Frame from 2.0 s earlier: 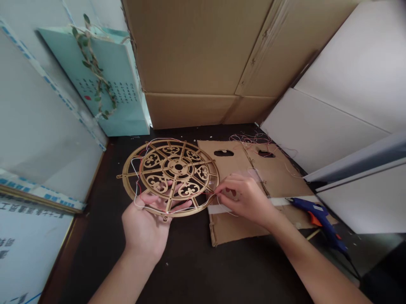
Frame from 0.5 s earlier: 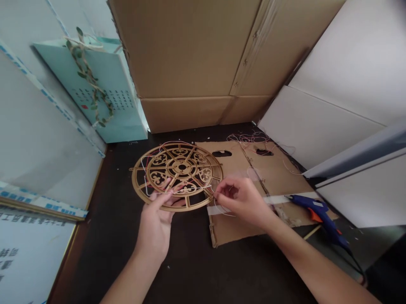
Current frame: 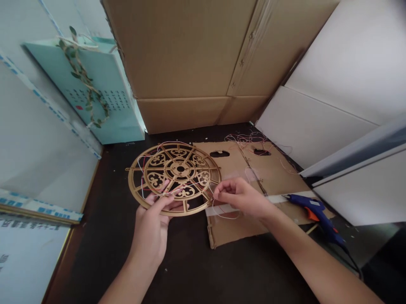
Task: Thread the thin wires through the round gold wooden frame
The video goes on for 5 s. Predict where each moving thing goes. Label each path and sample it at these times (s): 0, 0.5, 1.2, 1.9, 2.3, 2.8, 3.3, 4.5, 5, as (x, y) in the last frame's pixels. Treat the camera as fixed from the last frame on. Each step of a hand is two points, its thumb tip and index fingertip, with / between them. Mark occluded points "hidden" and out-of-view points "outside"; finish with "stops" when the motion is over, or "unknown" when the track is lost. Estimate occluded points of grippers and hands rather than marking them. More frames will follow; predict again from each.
round gold wooden frame: (176, 176) (171, 173) (169, 170) (171, 172) (171, 171) (180, 175) (182, 181) (182, 184) (180, 187)
thin red and white wires: (193, 197) (192, 205) (190, 202) (191, 201) (191, 201) (196, 222) (199, 217) (202, 216) (194, 221)
left hand: (177, 194)/(170, 179) (166, 195)/(163, 193) (168, 194)/(161, 190) (174, 193)/(169, 189) (176, 193)/(171, 187) (176, 201)/(173, 190) (167, 200)/(165, 202) (160, 203)/(159, 202) (154, 204)/(151, 205)
right hand: (215, 196)/(215, 199) (222, 188)/(219, 193) (218, 186)/(218, 187) (226, 185)/(225, 185) (224, 192)/(223, 192) (228, 180)/(227, 181) (230, 177)/(229, 179) (231, 191)/(229, 194) (229, 197)/(228, 201)

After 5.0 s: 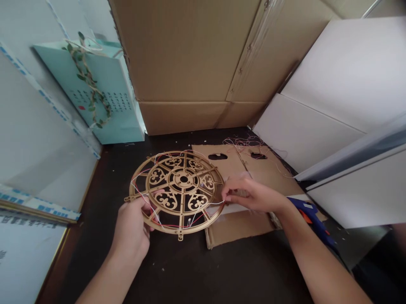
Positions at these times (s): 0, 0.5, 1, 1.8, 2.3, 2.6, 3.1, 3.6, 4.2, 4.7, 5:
round gold wooden frame: (179, 188) (177, 187) (177, 187) (176, 186) (175, 186) (174, 186) (175, 185) (173, 183) (165, 181) (147, 177) (150, 176)
thin red and white wires: (192, 221) (189, 222) (189, 220) (191, 220) (191, 216) (189, 213) (188, 216) (187, 220) (190, 208) (175, 189) (177, 188)
left hand: (153, 205)/(150, 205) (151, 205)/(151, 201) (150, 203)/(151, 199) (149, 203)/(147, 204) (151, 206)/(151, 201) (150, 208)/(145, 209) (147, 204)/(151, 196) (148, 200)/(147, 196) (144, 202)/(144, 198) (142, 200)/(142, 193) (144, 198)/(143, 193)
right hand: (226, 199)/(225, 202) (224, 201)/(223, 204) (224, 201)/(223, 203) (226, 199)/(223, 201) (224, 195)/(224, 197) (220, 194)/(221, 197) (219, 195)/(220, 198) (221, 198)/(221, 199) (223, 179)/(221, 178) (307, 204)/(324, 213) (298, 216)/(314, 226)

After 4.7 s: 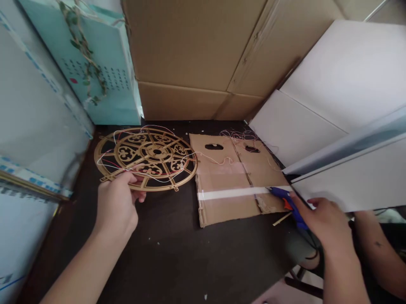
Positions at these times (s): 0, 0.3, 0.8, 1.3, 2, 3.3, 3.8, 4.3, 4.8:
round gold wooden frame: (147, 158) (149, 157) (151, 156) (149, 156) (149, 157) (149, 158) (149, 158) (151, 155) (161, 152)
thin red and white wires: (173, 171) (175, 171) (175, 170) (174, 169) (175, 170) (176, 169) (176, 169) (180, 166) (184, 159)
blue hot glue gun: (289, 202) (292, 200) (292, 200) (305, 198) (327, 202) (305, 204) (306, 203) (300, 198) (292, 196)
left hand: (141, 179)/(141, 172) (142, 178)/(142, 172) (145, 177)/(142, 173) (144, 178)/(140, 172) (144, 179)/(140, 173) (143, 180)/(139, 173) (144, 179)/(140, 173) (145, 173)/(144, 176) (157, 170)/(151, 185)
right hand: (291, 194)/(304, 202) (282, 203)/(295, 213) (288, 207)/(296, 210) (305, 206)/(311, 209) (307, 204)/(309, 205) (287, 206)/(296, 215) (287, 205)/(295, 214) (282, 202)/(290, 208) (285, 198)/(297, 201)

